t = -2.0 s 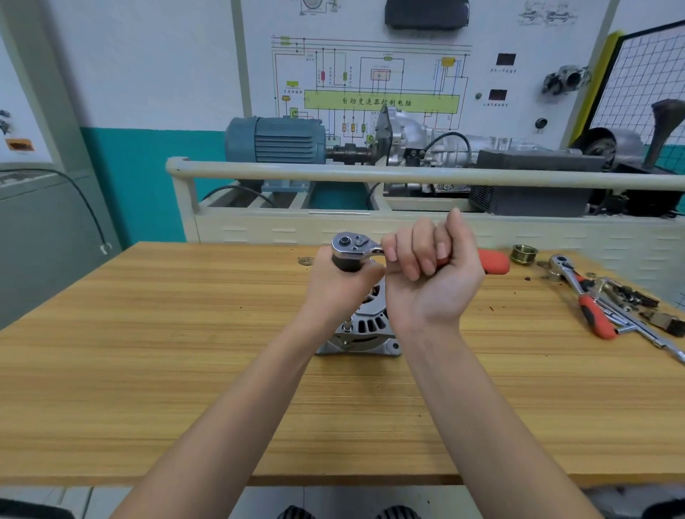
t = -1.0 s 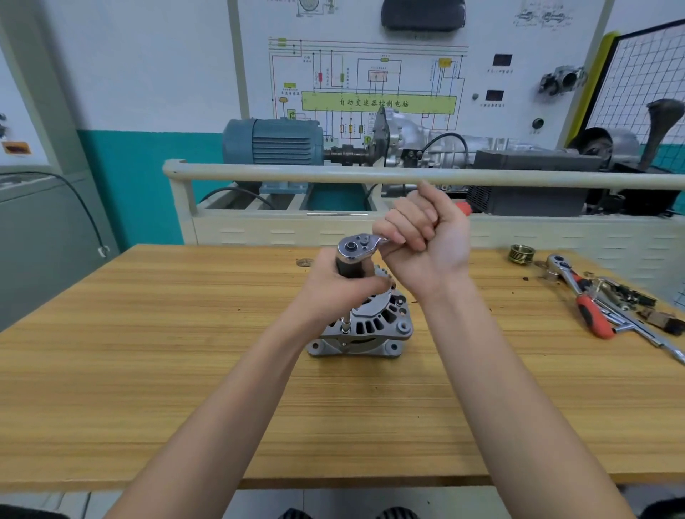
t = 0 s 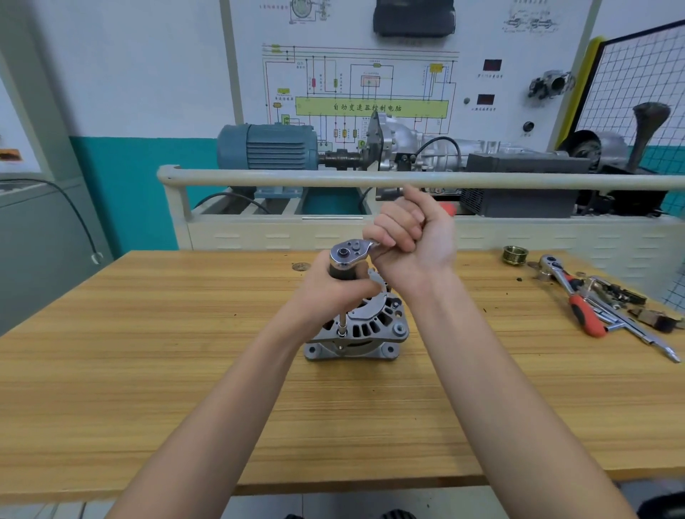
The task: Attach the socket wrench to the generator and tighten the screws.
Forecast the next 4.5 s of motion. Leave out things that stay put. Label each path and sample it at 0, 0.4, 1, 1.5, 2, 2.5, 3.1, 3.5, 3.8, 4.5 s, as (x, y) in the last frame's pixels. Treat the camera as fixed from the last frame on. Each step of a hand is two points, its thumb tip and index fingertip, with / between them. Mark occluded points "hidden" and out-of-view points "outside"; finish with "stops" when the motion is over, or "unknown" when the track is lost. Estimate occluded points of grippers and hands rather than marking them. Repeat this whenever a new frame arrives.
left hand: (377, 289)/(355, 292) (370, 279)/(355, 283) (366, 274)/(355, 275) (381, 292)/(360, 290) (399, 303)/(372, 303) (379, 288)/(384, 291) (385, 287)/(391, 292) (395, 290)/(399, 291) (379, 278)/(363, 288) (381, 283)/(365, 293)
right hand: (398, 187)/(422, 221) (411, 192)/(429, 229) (430, 207)/(436, 248) (419, 197)/(437, 233) (396, 186)/(425, 216) (432, 214)/(438, 258) (431, 209)/(443, 248) (394, 185)/(423, 212) (416, 195)/(434, 229) (413, 195)/(433, 229)

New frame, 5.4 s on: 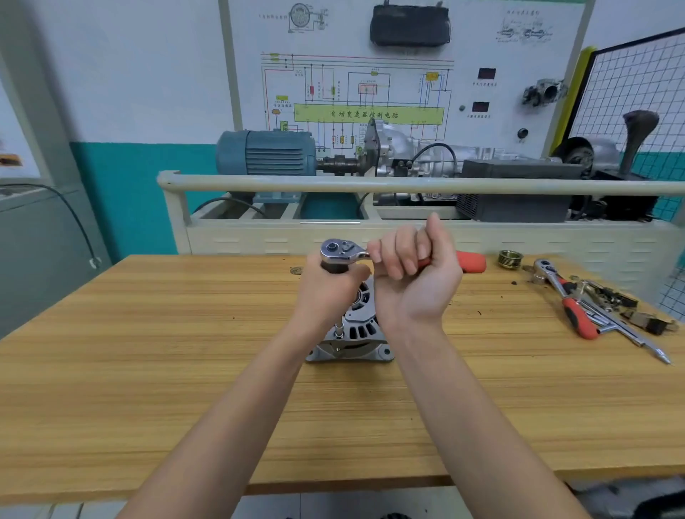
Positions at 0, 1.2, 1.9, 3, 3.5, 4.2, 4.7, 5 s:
left hand: (360, 273)/(348, 274) (370, 282)/(352, 287) (367, 283)/(351, 290) (379, 289)/(360, 295) (367, 274)/(354, 276) (364, 272)/(352, 276) (372, 276)/(354, 282) (372, 280)/(359, 284)
right hand: (420, 215)/(423, 258) (412, 204)/(425, 241) (412, 203)/(424, 240) (404, 195)/(427, 228) (428, 216)/(434, 258) (424, 213)/(429, 254) (419, 209)/(429, 246) (416, 201)/(431, 239)

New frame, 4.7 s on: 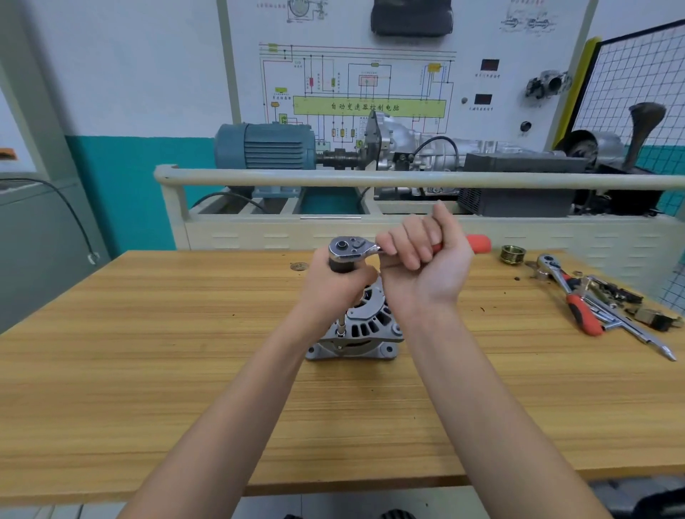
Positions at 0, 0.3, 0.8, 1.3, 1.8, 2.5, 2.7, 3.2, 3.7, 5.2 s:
left hand: (375, 273)/(357, 280) (376, 277)/(362, 282) (369, 270)/(354, 275) (385, 286)/(363, 294) (379, 282)/(361, 290) (381, 282)/(362, 292) (382, 283)/(358, 291) (380, 283)/(360, 292) (373, 266)/(359, 274) (373, 276)/(360, 281)
right hand: (425, 204)/(436, 242) (422, 195)/(438, 235) (438, 213)/(443, 255) (407, 188)/(430, 222) (413, 190)/(431, 225) (411, 186)/(429, 225) (407, 185)/(425, 220) (411, 187)/(430, 226) (437, 216)/(440, 261) (430, 207)/(439, 253)

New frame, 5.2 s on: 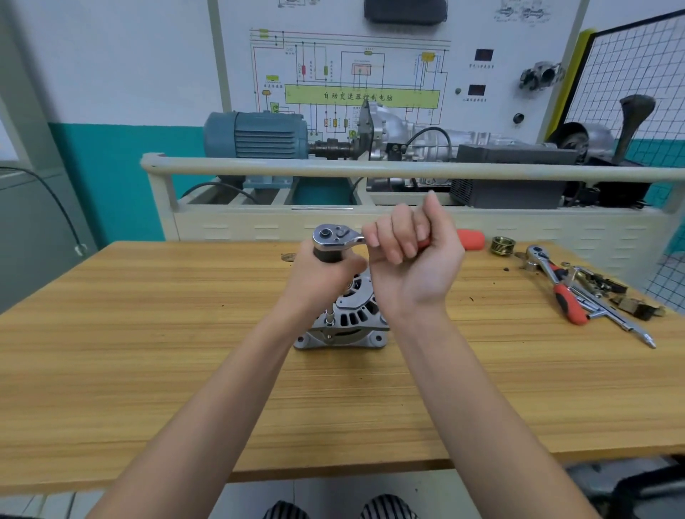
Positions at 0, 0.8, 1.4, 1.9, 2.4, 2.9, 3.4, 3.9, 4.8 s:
left hand: (360, 264)/(346, 269) (365, 272)/(346, 284) (357, 261)/(342, 266) (357, 259)/(340, 264) (373, 277)/(343, 283) (363, 269)/(344, 274) (354, 255)/(341, 258) (370, 276)/(342, 282) (353, 257)/(339, 257)
right hand: (417, 194)/(424, 239) (400, 181)/(418, 219) (411, 194)/(416, 240) (407, 186)/(418, 226) (383, 169)/(409, 202) (407, 187)/(418, 231) (417, 199)/(420, 244) (386, 174)/(410, 207) (418, 204)/(416, 250)

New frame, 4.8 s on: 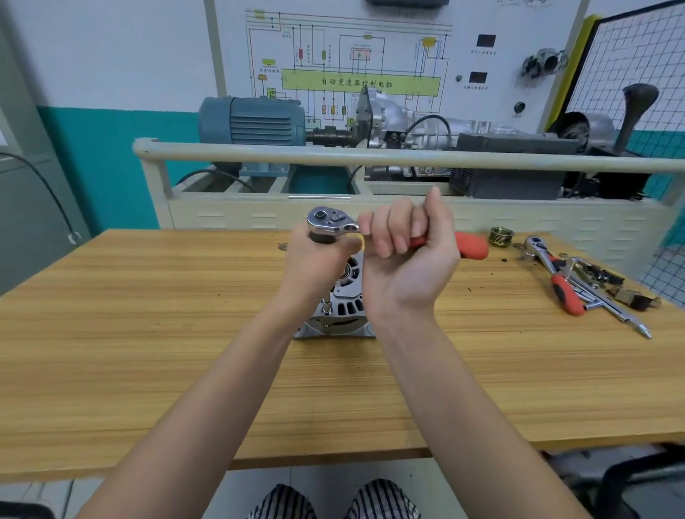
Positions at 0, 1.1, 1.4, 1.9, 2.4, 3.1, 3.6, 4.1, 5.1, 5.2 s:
left hand: (351, 245)/(337, 245) (369, 266)/(340, 272) (354, 245)/(339, 248) (370, 262)/(342, 267) (367, 260)/(343, 269) (370, 263)/(347, 269) (350, 246)/(337, 249) (358, 249)/(342, 255) (359, 250)/(343, 255) (368, 258)/(343, 266)
right hand: (419, 190)/(417, 237) (380, 154)/(408, 186) (419, 190)/(421, 237) (386, 157)/(413, 191) (389, 157)/(412, 193) (391, 157)/(413, 192) (415, 183)/(419, 228) (407, 170)/(419, 210) (413, 174)/(423, 218) (394, 160)/(417, 198)

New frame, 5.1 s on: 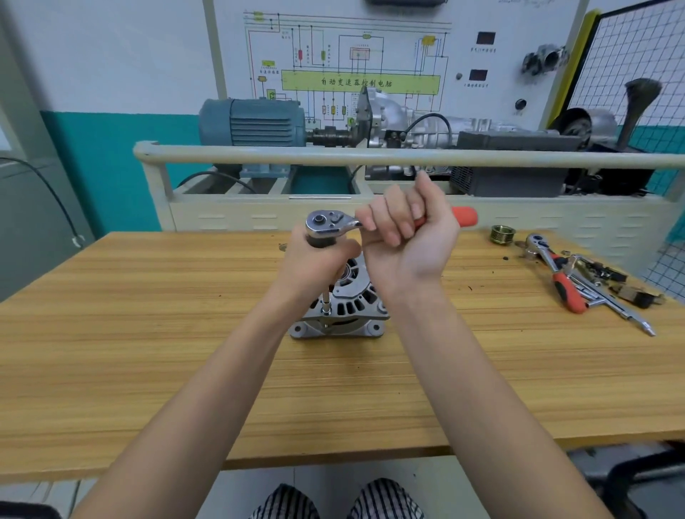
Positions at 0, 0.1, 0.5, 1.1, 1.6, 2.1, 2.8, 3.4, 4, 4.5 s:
left hand: (356, 250)/(339, 255) (365, 258)/(339, 267) (354, 243)/(336, 248) (357, 258)/(338, 263) (373, 263)/(347, 274) (350, 247)/(332, 250) (356, 251)/(337, 255) (349, 243)/(335, 247) (356, 254)/(339, 258) (372, 261)/(350, 271)
right hand: (409, 173)/(418, 217) (390, 160)/(412, 197) (408, 178)/(412, 222) (393, 164)/(410, 199) (374, 151)/(401, 184) (407, 174)/(414, 219) (407, 174)/(413, 220) (416, 187)/(417, 232) (406, 177)/(418, 218) (371, 152)/(399, 183)

